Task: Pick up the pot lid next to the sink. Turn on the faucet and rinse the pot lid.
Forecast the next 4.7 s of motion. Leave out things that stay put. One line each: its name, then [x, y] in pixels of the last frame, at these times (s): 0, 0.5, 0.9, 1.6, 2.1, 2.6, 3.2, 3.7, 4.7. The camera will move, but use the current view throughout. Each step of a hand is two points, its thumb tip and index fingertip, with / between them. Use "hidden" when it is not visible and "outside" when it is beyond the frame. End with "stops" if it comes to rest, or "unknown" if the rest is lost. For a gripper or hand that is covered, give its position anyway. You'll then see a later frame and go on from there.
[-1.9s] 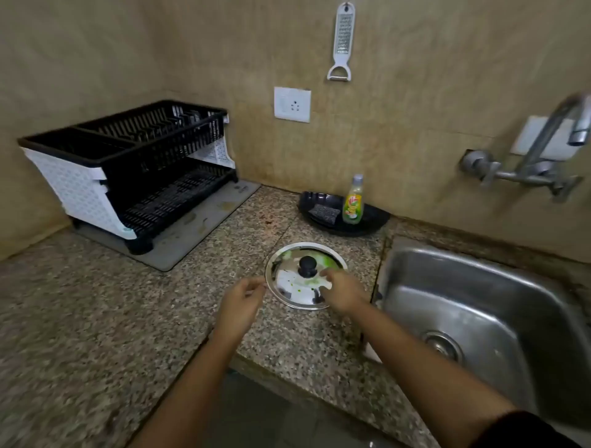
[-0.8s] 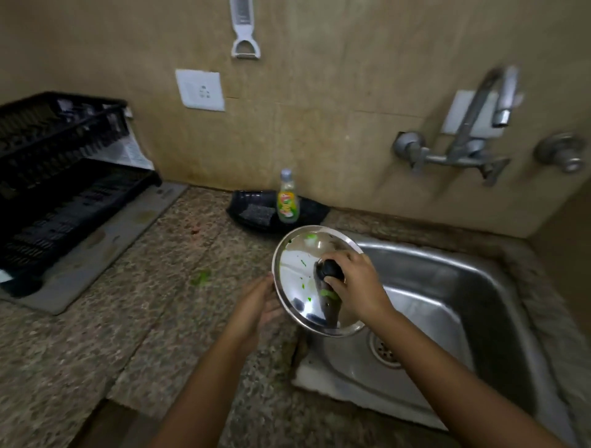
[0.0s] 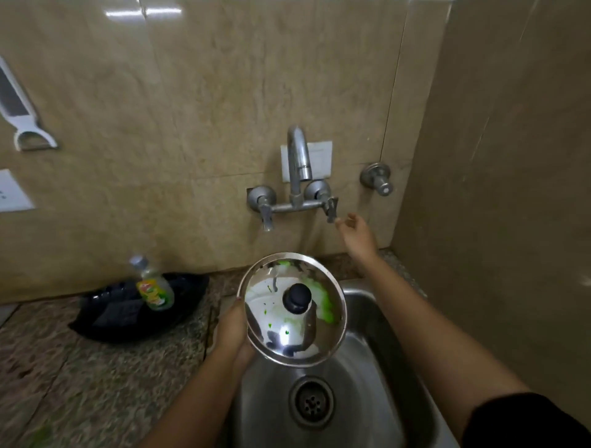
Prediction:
steel pot lid with black knob: [293, 309] [303, 302] [308, 306] [316, 313] [306, 299] [276, 281] [293, 283] [302, 300] [308, 297]
left hand: [252, 298]/[264, 301] [254, 285]/[271, 286] [260, 285]/[272, 286] [265, 285]/[280, 288] [252, 285]/[273, 291] [235, 287]/[247, 291] [248, 283]/[266, 289] [254, 277]/[265, 280] [264, 274]/[274, 272]
right hand: [335, 218]/[344, 216] [329, 196]/[327, 214] [332, 194]/[325, 216] [269, 294]/[273, 270] [276, 331]/[267, 310] [309, 274]/[310, 250] [280, 335]/[266, 310] [323, 277]/[320, 254] [273, 251]/[275, 241]

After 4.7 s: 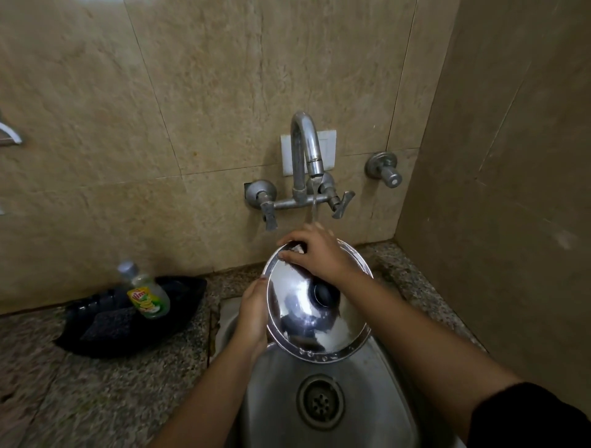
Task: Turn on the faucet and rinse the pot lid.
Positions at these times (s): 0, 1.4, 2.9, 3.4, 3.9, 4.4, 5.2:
steel pot lid with black knob: [317, 301] [284, 311] [312, 323] [304, 327] [304, 325] [309, 322] [312, 339]
left hand: [271, 280]/[281, 277] [228, 296]/[246, 306] [262, 303]/[282, 314] [255, 306]/[274, 314] [256, 303]/[274, 311] [261, 299]/[278, 309] [286, 308]/[289, 307]
right hand: [279, 253]/[280, 242] [308, 336]/[290, 320] [304, 353]/[291, 322] [312, 361]/[299, 326] [322, 358]/[308, 324] [303, 362]/[286, 333] [313, 276]/[308, 275]

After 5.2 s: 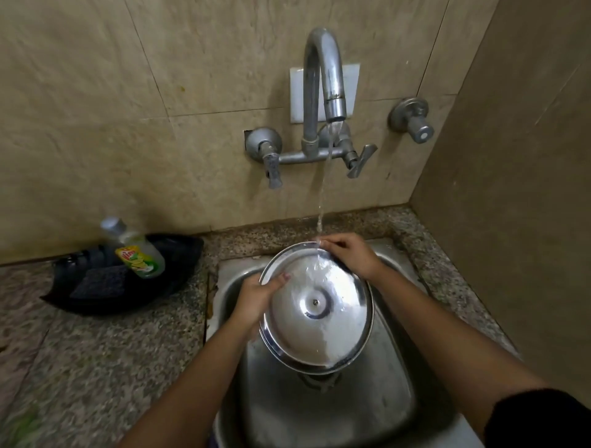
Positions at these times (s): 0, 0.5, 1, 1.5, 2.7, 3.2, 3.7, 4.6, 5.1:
steel pot lid with black knob: [316, 308] [312, 296] [309, 296] [317, 302] [315, 301] [321, 301] [317, 296] [326, 297] [322, 301]
left hand: [289, 275]/[292, 274] [284, 264]/[287, 262] [284, 271]/[287, 273] [296, 272]/[297, 267] [274, 246]/[289, 266] [291, 261]/[302, 266] [269, 253]/[287, 264] [269, 268]/[292, 278] [267, 276]/[290, 288]
right hand: [319, 241]/[314, 239] [317, 233]/[315, 239] [320, 238]/[320, 248] [303, 241]/[300, 242] [320, 232]/[315, 234] [313, 231]/[309, 232] [328, 231]/[322, 225] [283, 274]/[290, 239] [298, 282]/[306, 247]

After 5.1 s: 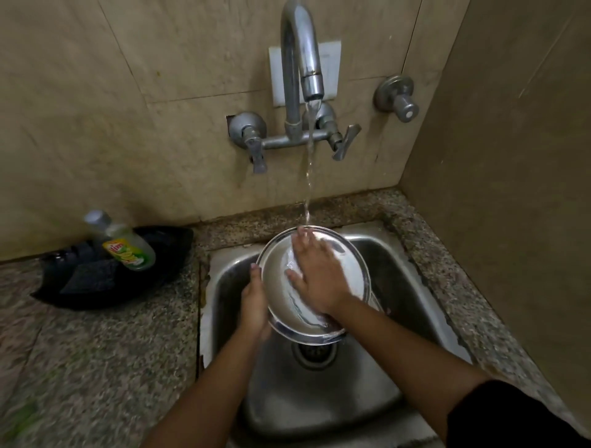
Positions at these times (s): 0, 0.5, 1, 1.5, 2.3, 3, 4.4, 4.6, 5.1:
steel pot lid with black knob: [313, 285] [309, 310] [304, 292] [309, 290] [271, 254] [326, 236] [313, 266] [303, 259] [302, 266]
left hand: [257, 263]/[281, 273] [261, 283]/[277, 291] [257, 270]/[269, 275] [268, 256]/[277, 260] [225, 257]/[242, 251] [283, 236]/[301, 233] [279, 243]/[289, 244] [268, 237]/[277, 237] [269, 240]/[276, 241]
right hand: [289, 267]/[295, 233] [332, 335]/[313, 325] [317, 242]/[327, 257] [291, 234]/[285, 228] [315, 230]/[309, 234] [378, 234]/[372, 239] [348, 179]/[349, 166] [336, 153]/[339, 150] [344, 159]/[347, 138]

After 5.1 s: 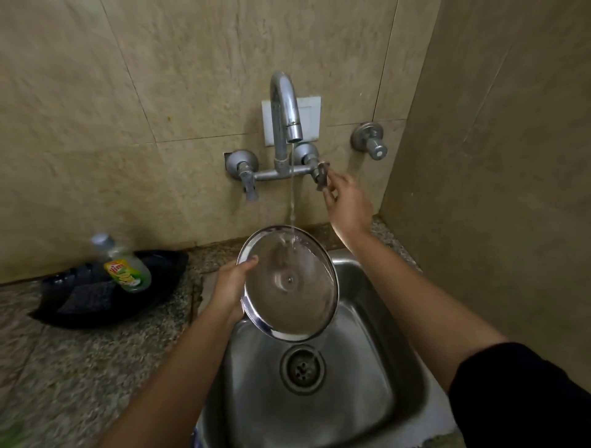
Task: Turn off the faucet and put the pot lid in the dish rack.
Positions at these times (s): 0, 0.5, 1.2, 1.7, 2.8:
steel pot lid with black knob: [288, 283] [293, 306] [280, 295] outside outside
left hand: [259, 259]/[265, 261] [258, 287]/[273, 296] [189, 313]/[202, 304] outside outside
right hand: [324, 189]/[327, 172] [320, 315]/[310, 306] [302, 278]/[296, 275] outside outside

